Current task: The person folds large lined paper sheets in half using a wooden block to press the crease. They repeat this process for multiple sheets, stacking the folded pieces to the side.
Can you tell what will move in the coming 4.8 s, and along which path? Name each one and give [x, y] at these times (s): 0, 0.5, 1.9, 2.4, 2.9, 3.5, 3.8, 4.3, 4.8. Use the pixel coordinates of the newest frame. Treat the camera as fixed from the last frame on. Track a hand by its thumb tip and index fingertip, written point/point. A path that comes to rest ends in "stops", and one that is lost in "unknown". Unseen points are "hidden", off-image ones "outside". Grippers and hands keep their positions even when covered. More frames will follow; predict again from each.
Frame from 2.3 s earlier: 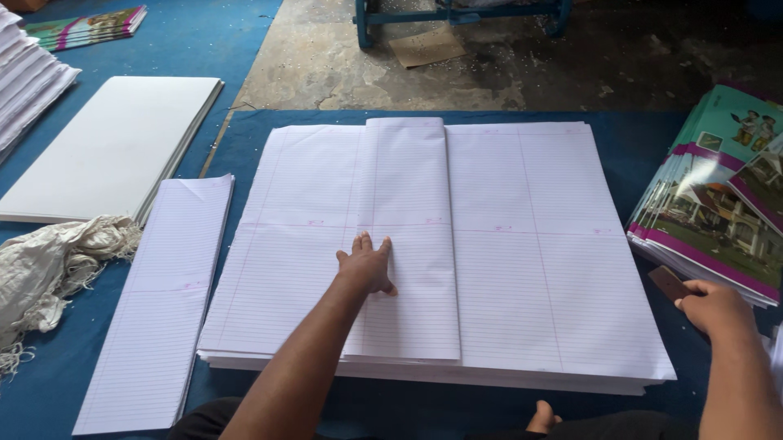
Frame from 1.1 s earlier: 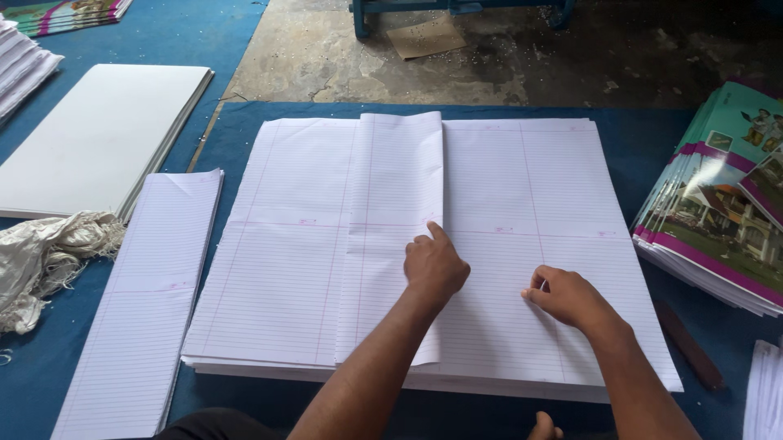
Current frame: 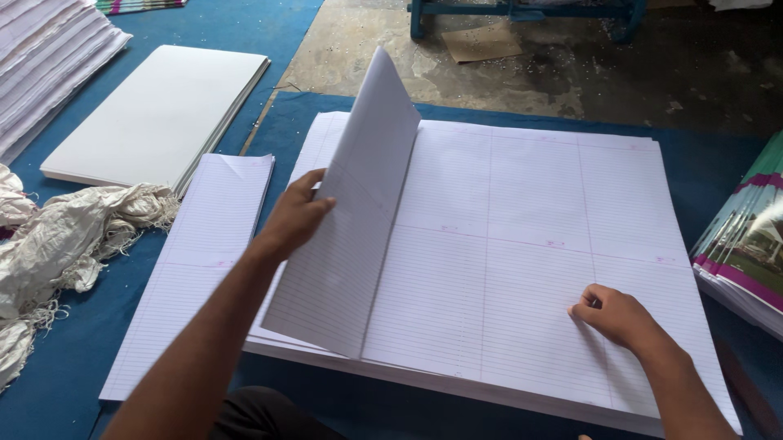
folded lined paper sheets: [349, 214] [279, 232] [192, 271] [195, 273] [196, 268] [199, 268] [197, 267] [189, 267] [199, 270]
left hand: [332, 200]/[329, 176] [242, 226]/[234, 204] [127, 295]/[124, 280] [130, 300]/[127, 283] [134, 290]/[133, 274] [143, 292]/[137, 279] [182, 280]/[164, 265] [237, 288]/[214, 266] [285, 241]/[289, 238]
right hand: [569, 313]/[584, 320] [566, 310]/[582, 318] [580, 309]/[598, 315] [582, 308]/[599, 314] [584, 309]/[601, 315] [587, 310]/[606, 314] [586, 310]/[604, 315] [585, 310]/[602, 316] [574, 312]/[591, 315]

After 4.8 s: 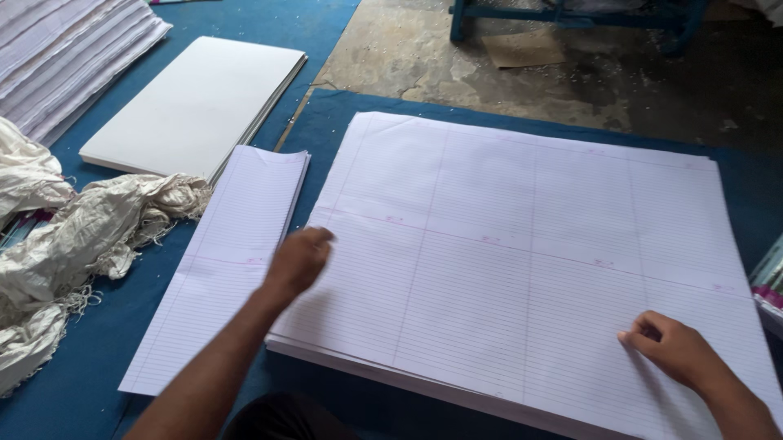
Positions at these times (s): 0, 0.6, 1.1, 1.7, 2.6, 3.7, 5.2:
bunch of large lined paper sheets: [508, 248] [508, 248] [508, 248] [508, 248] [508, 255] [507, 252] [494, 256]
left hand: [327, 243]/[329, 240] [520, 329]/[522, 305] [613, 364]/[640, 349] [678, 391]/[685, 378] [682, 403]/[691, 384] [701, 301]/[683, 308] [668, 246]/[663, 256]
right hand: [621, 337]/[639, 342] [758, 397]/[756, 376] [775, 422]/outside [775, 416]/outside outside outside outside

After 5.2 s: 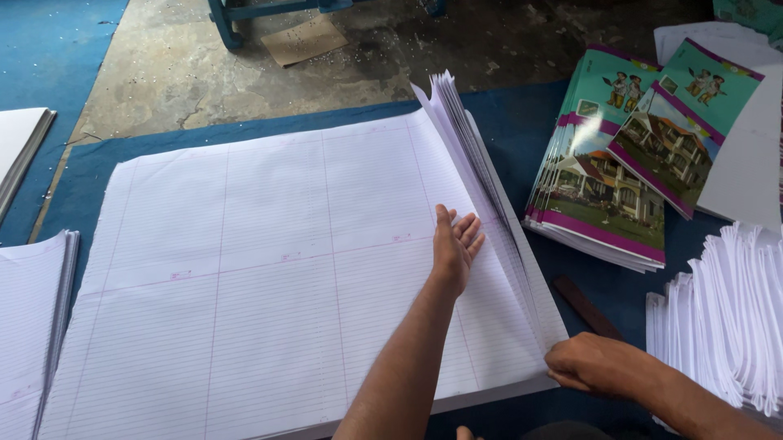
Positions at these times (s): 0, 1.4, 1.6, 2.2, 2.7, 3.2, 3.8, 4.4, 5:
left hand: [439, 209]/[453, 213] [492, 209]/[463, 207] [489, 209]/[466, 206] [487, 211]/[478, 207] [487, 230]/[452, 191] [496, 217]/[488, 215] [490, 218]/[486, 216] [487, 218]/[489, 212] [488, 219]/[490, 225]

